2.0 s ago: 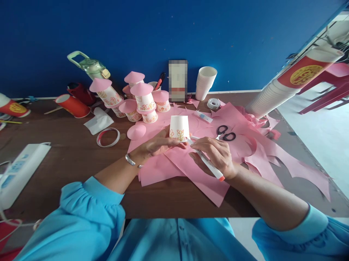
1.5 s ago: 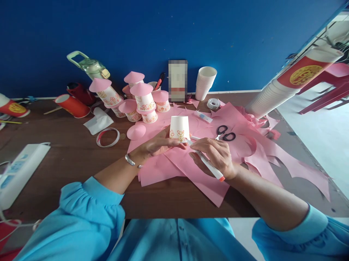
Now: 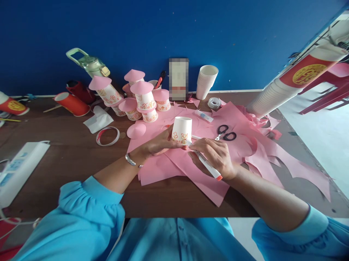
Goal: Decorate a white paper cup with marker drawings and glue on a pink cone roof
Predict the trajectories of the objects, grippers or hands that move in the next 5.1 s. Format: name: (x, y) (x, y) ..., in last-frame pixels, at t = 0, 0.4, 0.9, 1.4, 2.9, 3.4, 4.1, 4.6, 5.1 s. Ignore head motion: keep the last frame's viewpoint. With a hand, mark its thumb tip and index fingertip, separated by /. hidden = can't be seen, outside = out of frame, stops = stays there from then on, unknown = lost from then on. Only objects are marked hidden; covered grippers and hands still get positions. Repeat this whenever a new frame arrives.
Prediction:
left hand: (187, 149)/(189, 137) (187, 148)/(189, 138) (186, 148)/(189, 136) (186, 148)/(189, 137) (186, 148)/(189, 139) (180, 150)/(186, 146) (181, 150)/(186, 146) (181, 149)/(186, 146) (178, 136)/(185, 126)
right hand: (191, 150)/(189, 150) (191, 150)/(189, 150) (191, 149)/(189, 150) (190, 150)/(189, 150) (192, 151)/(189, 153) (192, 149)/(190, 150) (192, 148)/(190, 148) (192, 149)/(190, 148) (192, 149)/(190, 142)

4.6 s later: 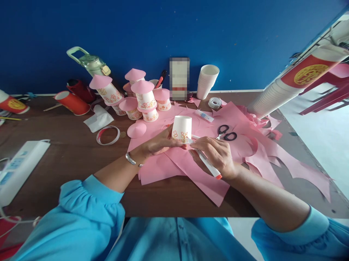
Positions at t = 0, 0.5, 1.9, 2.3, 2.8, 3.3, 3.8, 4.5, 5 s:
left hand: (181, 149)/(186, 145) (179, 136)/(185, 125) (187, 144)/(190, 131) (186, 142)/(192, 133) (186, 143)/(190, 138) (185, 144)/(190, 138) (185, 145)/(189, 141) (184, 142)/(188, 136) (180, 135)/(190, 123)
right hand: (192, 148)/(190, 148) (193, 149)/(191, 142) (186, 157)/(184, 151) (186, 157)/(185, 151) (189, 152)/(187, 148) (189, 151)/(186, 148) (189, 152)/(186, 148) (190, 151)/(188, 146) (187, 155)/(186, 149)

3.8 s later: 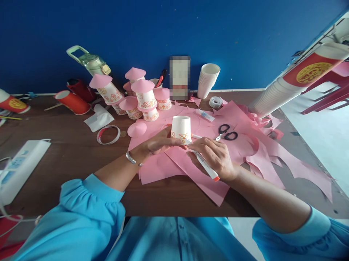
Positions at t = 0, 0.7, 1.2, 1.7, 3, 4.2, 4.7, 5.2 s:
left hand: (186, 144)/(190, 140) (185, 142)/(189, 136) (181, 135)/(190, 122) (183, 137)/(187, 127) (183, 143)/(188, 134) (184, 144)/(191, 130) (185, 144)/(190, 134) (180, 136)/(189, 122)

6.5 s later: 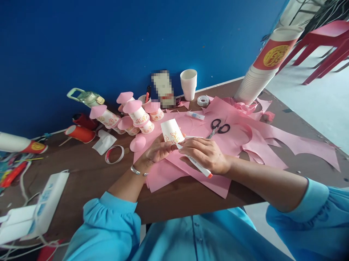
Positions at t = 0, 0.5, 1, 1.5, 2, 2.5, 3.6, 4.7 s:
white marker with orange-red end: (194, 161) (196, 160) (197, 147) (196, 146) (196, 143) (195, 147) (202, 158) (201, 155)
left hand: (174, 143)/(179, 130) (179, 145)/(179, 140) (182, 145)/(182, 135) (180, 148)/(183, 130) (176, 145)/(181, 135) (179, 148)/(184, 139) (180, 148)/(183, 140) (178, 147)/(182, 141)
right hand: (182, 159)/(179, 153) (183, 155)/(180, 152) (188, 144)/(180, 141) (186, 144)/(180, 141) (187, 144)/(180, 136) (187, 144)/(180, 143) (188, 151)/(182, 148) (187, 147)/(185, 148)

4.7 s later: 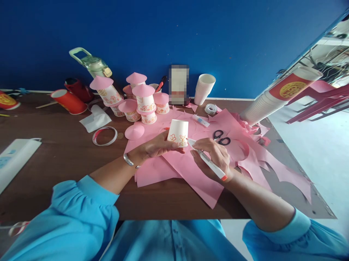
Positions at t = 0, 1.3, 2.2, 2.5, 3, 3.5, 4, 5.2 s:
white marker with orange-red end: (208, 160) (200, 164) (207, 158) (206, 158) (206, 159) (206, 160) (206, 159) (202, 162)
left hand: (182, 146)/(186, 141) (187, 151)/(188, 142) (183, 147)/(187, 142) (184, 148)/(187, 143) (185, 149)/(190, 144) (184, 150)/(189, 145) (182, 149)/(188, 143) (183, 146)/(187, 137)
right hand: (193, 148)/(193, 149) (187, 154)/(186, 152) (192, 148)/(192, 149) (191, 148)/(192, 150) (192, 149)/(191, 150) (191, 148)/(191, 150) (190, 148)/(191, 150) (189, 152)/(187, 148)

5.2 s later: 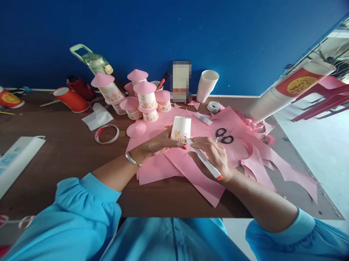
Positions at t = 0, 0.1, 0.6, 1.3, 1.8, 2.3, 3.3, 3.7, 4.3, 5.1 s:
white marker with orange-red end: (205, 160) (206, 160) (211, 157) (205, 161) (209, 157) (207, 158) (206, 158) (210, 159) (205, 160) (207, 159)
right hand: (191, 150)/(189, 146) (191, 151)/(190, 148) (197, 146)/(195, 145) (191, 152)/(189, 148) (193, 147)/(192, 147) (191, 148)/(190, 148) (191, 147)/(191, 148) (195, 148)/(193, 146) (191, 150)/(190, 148) (192, 148)/(190, 146)

